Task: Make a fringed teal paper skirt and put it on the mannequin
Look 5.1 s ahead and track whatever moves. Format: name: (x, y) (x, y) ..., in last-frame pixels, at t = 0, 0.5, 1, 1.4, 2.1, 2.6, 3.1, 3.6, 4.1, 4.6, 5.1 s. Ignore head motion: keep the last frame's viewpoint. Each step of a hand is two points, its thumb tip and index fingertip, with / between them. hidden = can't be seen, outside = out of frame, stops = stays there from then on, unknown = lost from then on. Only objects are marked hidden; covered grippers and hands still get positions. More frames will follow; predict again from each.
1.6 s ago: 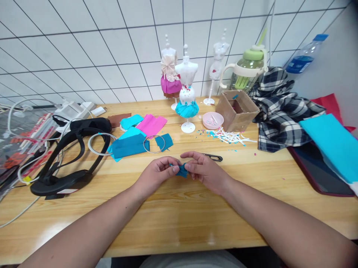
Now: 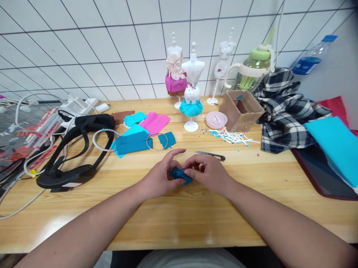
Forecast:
fringed teal paper piece: (181, 175) (183, 158) (179, 157) (181, 161) (181, 160) (184, 159) (187, 156) (182, 160) (184, 162) (182, 163) (187, 156)
left hand: (185, 183)/(185, 151) (181, 165)/(184, 164) (178, 163)/(178, 155) (180, 165)/(178, 153) (182, 169)/(177, 144) (182, 167)/(178, 146) (173, 160)/(178, 145) (177, 161)/(176, 147) (178, 162)/(178, 148) (175, 160)/(175, 147) (177, 163)/(178, 149)
right hand: (185, 172)/(183, 171) (192, 159)/(193, 160) (191, 162)/(190, 152) (189, 164)/(187, 161) (189, 162)/(189, 162) (191, 160)/(190, 159) (192, 158)/(190, 156) (189, 166)/(185, 151) (189, 165)/(187, 150) (187, 168)/(184, 151) (195, 162)/(187, 150)

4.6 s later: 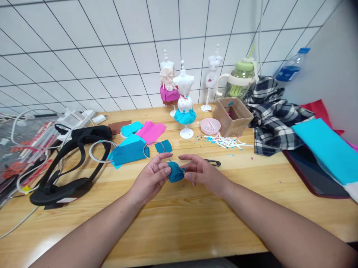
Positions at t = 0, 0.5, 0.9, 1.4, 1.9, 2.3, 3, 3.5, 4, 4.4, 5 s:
fringed teal paper piece: (176, 172) (180, 165) (180, 172) (181, 173) (182, 176) stops
small thin white tape roll: (154, 150) (154, 150) (154, 150) (155, 151) (157, 145) (174, 164) (174, 168) (173, 168) (172, 173) (156, 150) (155, 152)
left hand: (171, 169)/(171, 156) (174, 171)/(174, 157) (175, 176)/(173, 175) (157, 159)/(157, 155) (160, 159)/(160, 159) (177, 179)/(180, 175) (177, 184)/(186, 176) (176, 180)/(178, 179) (166, 172)/(166, 177) (160, 159)/(160, 156) (179, 177)/(180, 179)
right hand: (184, 176)/(180, 159) (191, 169)/(183, 158) (190, 175)/(177, 173) (190, 173)/(181, 170) (192, 168)/(186, 162) (182, 181)/(178, 170) (182, 178)/(187, 177) (186, 172)/(185, 174) (186, 181)/(184, 188) (190, 167)/(191, 172) (183, 173)/(184, 175)

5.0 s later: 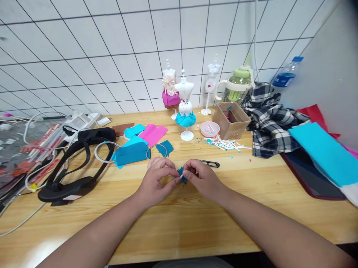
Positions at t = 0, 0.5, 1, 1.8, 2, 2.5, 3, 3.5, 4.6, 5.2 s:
right hand: (183, 173)/(184, 175) (186, 172)/(183, 171) (184, 177)/(182, 177) (190, 170)/(190, 171) (186, 174)/(185, 177) (183, 177)/(177, 176) (187, 174)/(181, 171) (183, 177)/(178, 175) (183, 177)/(181, 178) (185, 175)/(184, 176)

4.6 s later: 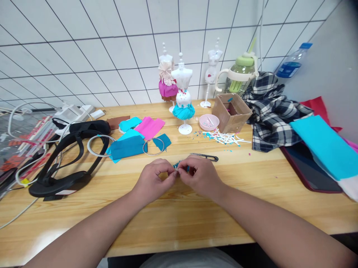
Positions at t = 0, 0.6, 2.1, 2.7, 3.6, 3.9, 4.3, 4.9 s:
fringed teal paper piece: (180, 167) (180, 168) (180, 170) (179, 169) (184, 162) (181, 170) (180, 170) (176, 171)
left hand: (176, 172)/(176, 177) (178, 173)/(180, 175) (176, 173)/(180, 173) (170, 163)/(173, 162) (184, 167)/(184, 163) (179, 170)/(181, 171) (178, 171)/(179, 169) (177, 166)/(178, 169)
right hand: (181, 171)/(178, 172) (182, 169)/(181, 170) (180, 170)/(177, 170) (188, 163)/(184, 138) (187, 156)/(212, 133) (182, 169)/(198, 140) (183, 168)/(195, 140) (180, 168)/(179, 167)

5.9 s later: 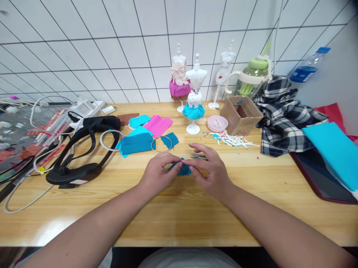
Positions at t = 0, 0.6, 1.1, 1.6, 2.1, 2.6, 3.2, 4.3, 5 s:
fringed teal paper piece: (183, 169) (186, 175) (182, 170) (180, 162) (184, 165) (184, 162) (184, 163) (184, 161) (181, 162)
left hand: (182, 163)/(182, 164) (184, 169)/(184, 171) (186, 166)/(185, 169) (175, 154)/(181, 157) (178, 159)/(181, 161) (185, 169)/(188, 163) (184, 166)/(184, 155) (180, 160)/(181, 156) (184, 163)/(179, 162)
right hand: (192, 167)/(182, 163) (189, 167)/(186, 156) (193, 162)/(189, 151) (189, 167)/(187, 164) (191, 162)/(189, 161) (189, 163)/(191, 161) (190, 162)/(189, 153) (191, 165)/(190, 152) (202, 157)/(202, 157)

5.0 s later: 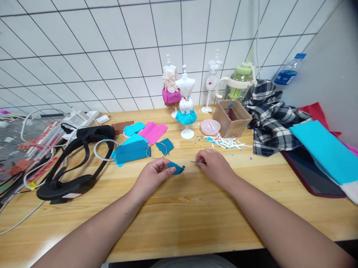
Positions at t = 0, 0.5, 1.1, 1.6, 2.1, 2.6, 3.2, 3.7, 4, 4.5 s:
black thread snips: (199, 162) (195, 161) (185, 166) (182, 169) (183, 169) (184, 169) (183, 168) (183, 169) stops
right hand: (198, 161)/(197, 161) (191, 165)/(189, 163) (185, 169)/(187, 171) (182, 173)/(184, 174) (182, 173)/(184, 173) (182, 172)/(185, 174) stops

